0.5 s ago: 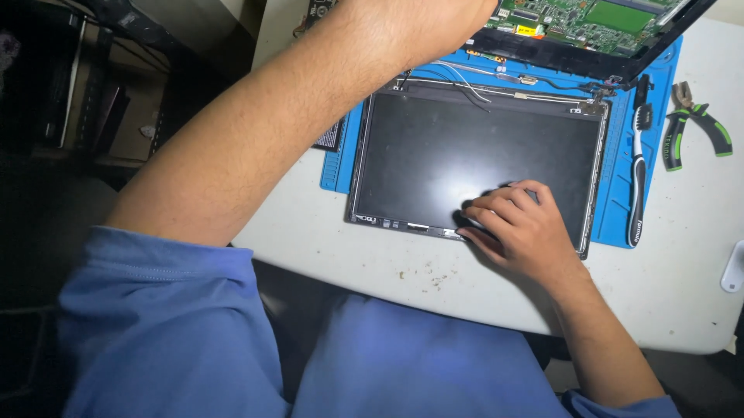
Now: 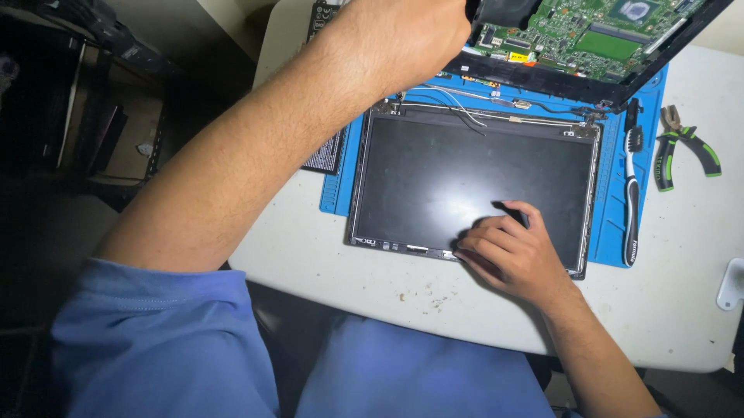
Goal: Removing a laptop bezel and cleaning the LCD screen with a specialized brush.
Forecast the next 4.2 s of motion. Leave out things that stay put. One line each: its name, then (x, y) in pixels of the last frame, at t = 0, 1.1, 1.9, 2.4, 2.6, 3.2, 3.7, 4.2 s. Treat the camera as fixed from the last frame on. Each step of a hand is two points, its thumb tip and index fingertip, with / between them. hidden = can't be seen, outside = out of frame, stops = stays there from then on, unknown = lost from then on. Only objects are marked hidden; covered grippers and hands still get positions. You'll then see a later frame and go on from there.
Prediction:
left hand: (409, 23)/(400, 59) (396, 33)/(396, 56) (406, 54)/(379, 59) (396, 57)/(377, 55) (397, 54)/(383, 56) (381, 43)/(391, 52) (384, 38)/(398, 58) (368, 43)/(384, 66)

